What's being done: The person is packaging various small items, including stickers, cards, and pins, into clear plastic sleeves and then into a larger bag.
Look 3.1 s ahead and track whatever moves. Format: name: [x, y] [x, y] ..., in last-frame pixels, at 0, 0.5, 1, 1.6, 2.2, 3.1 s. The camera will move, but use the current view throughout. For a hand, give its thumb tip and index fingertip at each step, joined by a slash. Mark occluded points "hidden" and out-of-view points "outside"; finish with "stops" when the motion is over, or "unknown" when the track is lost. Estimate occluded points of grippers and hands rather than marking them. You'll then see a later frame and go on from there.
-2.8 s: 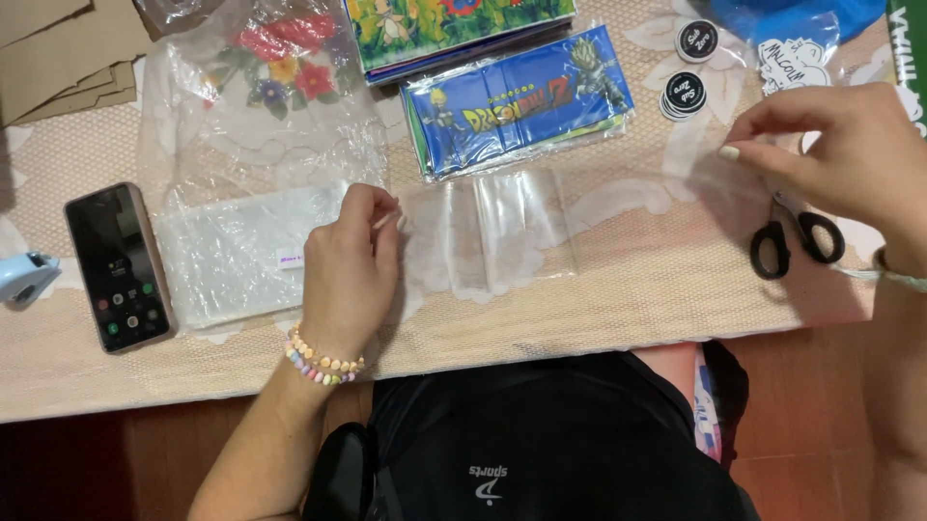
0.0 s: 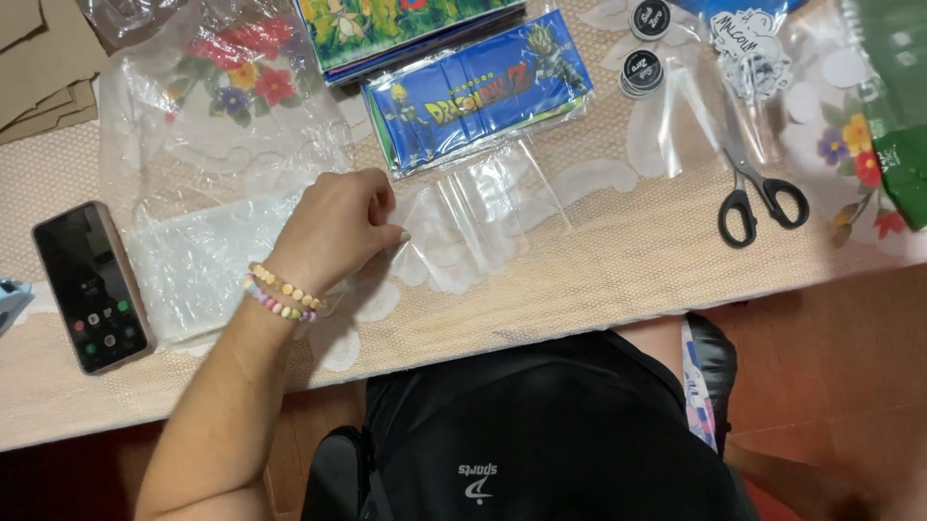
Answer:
clear plastic sleeve: [481, 214] [684, 49] [628, 92] [573, 170] [565, 181] [516, 216]
left hand: [398, 236]/[387, 216] [593, 100]/[572, 10] [460, 61]/[467, 14] [340, 220]/[364, 209] [302, 230]/[296, 191] [535, 172]/[540, 165]

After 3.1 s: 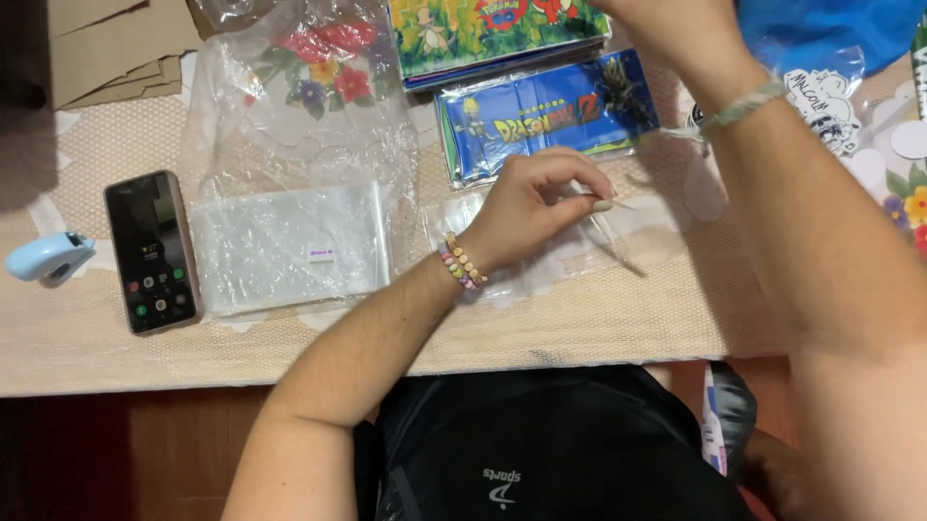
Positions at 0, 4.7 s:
Pokemon card with green front and yellow back: [495, 29] [853, 168]
left hand: [605, 199]/[612, 194] [627, 168]/[636, 157]

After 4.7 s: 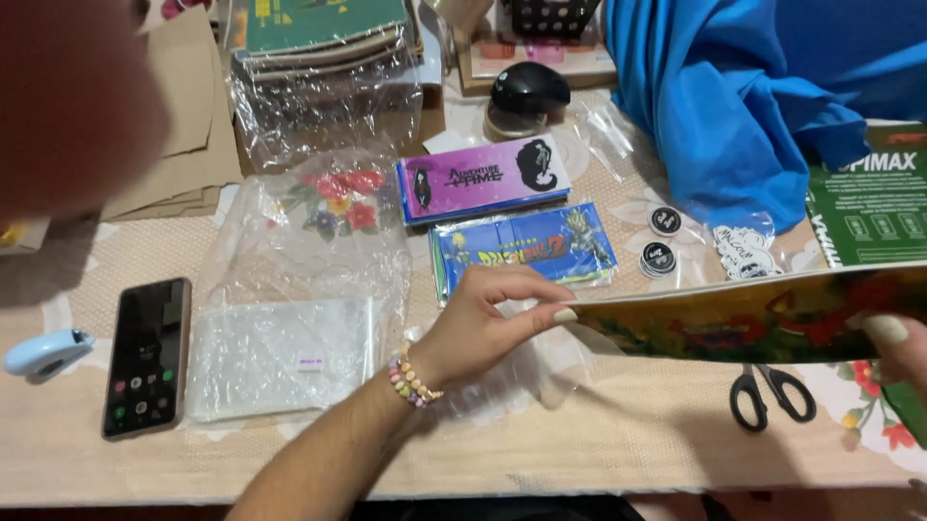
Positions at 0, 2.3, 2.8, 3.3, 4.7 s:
Pokemon card with green front and yellow back: [753, 318] [628, 246] [629, 281] [619, 312] [576, 324]
clear plastic sleeve: [536, 355] [687, 179] [685, 196] [680, 236] [577, 318]
left hand: [569, 310]/[576, 301] [577, 317]/[586, 205] [586, 281]/[596, 239] [599, 257]/[602, 240] [473, 324]/[451, 257]

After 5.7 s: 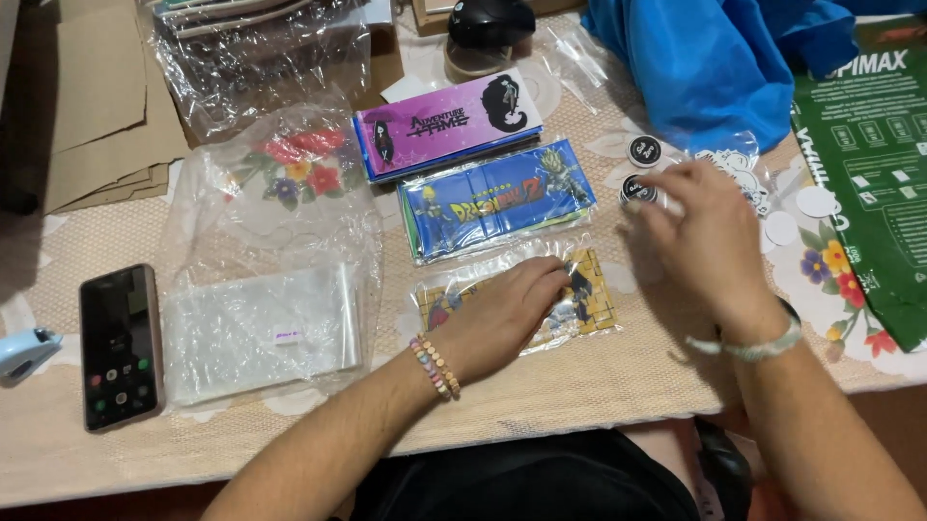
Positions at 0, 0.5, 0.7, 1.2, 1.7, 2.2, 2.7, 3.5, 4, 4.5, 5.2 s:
clear plastic sleeve: [516, 297] [512, 295] [511, 295] [507, 316] stops
round black sticker: [639, 188] [633, 186] [651, 151] [528, 256] [521, 250] [519, 244] [519, 250] [516, 248] [515, 249] [511, 255] [505, 250]
left hand: [549, 307]/[567, 283] [532, 303]/[548, 300] [536, 309]/[553, 301] [537, 273]/[537, 279] [515, 247]/[524, 255] [522, 259]/[526, 236] [524, 263]/[528, 237] [523, 263]/[526, 236] [525, 263]/[527, 236] [503, 243]/[515, 241] [502, 241]/[516, 246]
right hand: [633, 207]/[634, 187] [636, 176]/[643, 174] [645, 152]/[654, 143] [531, 250]/[526, 232] [537, 256]/[540, 234] [533, 243]/[531, 221] [542, 244]/[529, 240] [539, 243]/[522, 237] [542, 247]/[518, 238] [533, 256]/[524, 255] [534, 273]/[518, 259]

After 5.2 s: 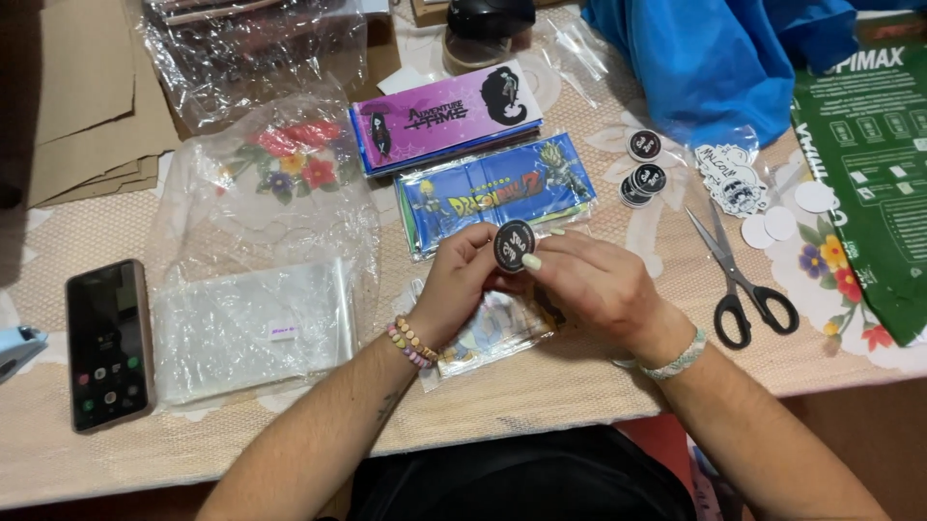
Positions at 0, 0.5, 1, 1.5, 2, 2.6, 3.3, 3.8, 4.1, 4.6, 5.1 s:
Pokemon card with green front and yellow back: [510, 317] [510, 317] [521, 305] stops
clear plastic sleeve: [507, 317] [507, 317] [518, 299] stops
round black sticker: [514, 246] [916, 135] [622, 227] [621, 236] [606, 240] [579, 284] stops
round white sticker backing: hidden [842, 230] [795, 260] stops
left hand: [506, 236]/[520, 242] [518, 247]/[528, 230] [488, 302]/[499, 285] [451, 365]/[467, 330] [533, 326]/[535, 312] [540, 333]/[541, 311] [542, 333]/[542, 314] [542, 336]/[539, 321] [542, 335]/[545, 320] [546, 338]/[550, 313] [546, 336]/[555, 312]
right hand: [540, 269]/[525, 255] [819, 215]/[897, 159] [576, 320]/[620, 249] [577, 316]/[619, 253] [575, 313]/[608, 255] [638, 276]/[601, 285] [631, 261]/[593, 282] [624, 259]/[590, 282] [597, 281]/[616, 259] [581, 276]/[618, 265] [585, 266]/[612, 267]

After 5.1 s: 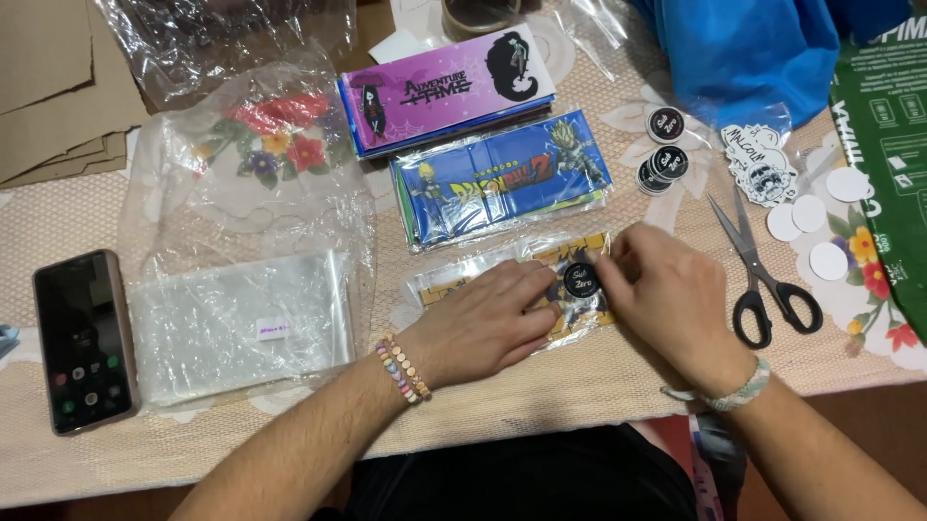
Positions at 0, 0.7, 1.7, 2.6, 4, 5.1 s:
Pokemon card with green front and yellow back: [523, 295] [562, 251] [465, 189] [500, 181] stops
clear plastic sleeve: [519, 289] [562, 243] [469, 183] [500, 175] stops
round black sticker: [581, 279] [637, 254] [537, 245] hidden hidden hidden
purple Adventure Time card: [448, 87] [448, 87] [448, 87] [448, 87] [436, 84] [456, 61]
left hand: [551, 338]/[561, 309] [459, 250]/[397, 167] [472, 260]/[491, 260] [439, 221]/[445, 203] [512, 381]/[514, 354] [506, 376]/[516, 348]
right hand: [593, 260]/[623, 261] [668, 246]/[668, 251] [581, 257]/[578, 242] [570, 171]/[609, 112] [503, 58]/[533, 35] [530, 32]/[542, 18]

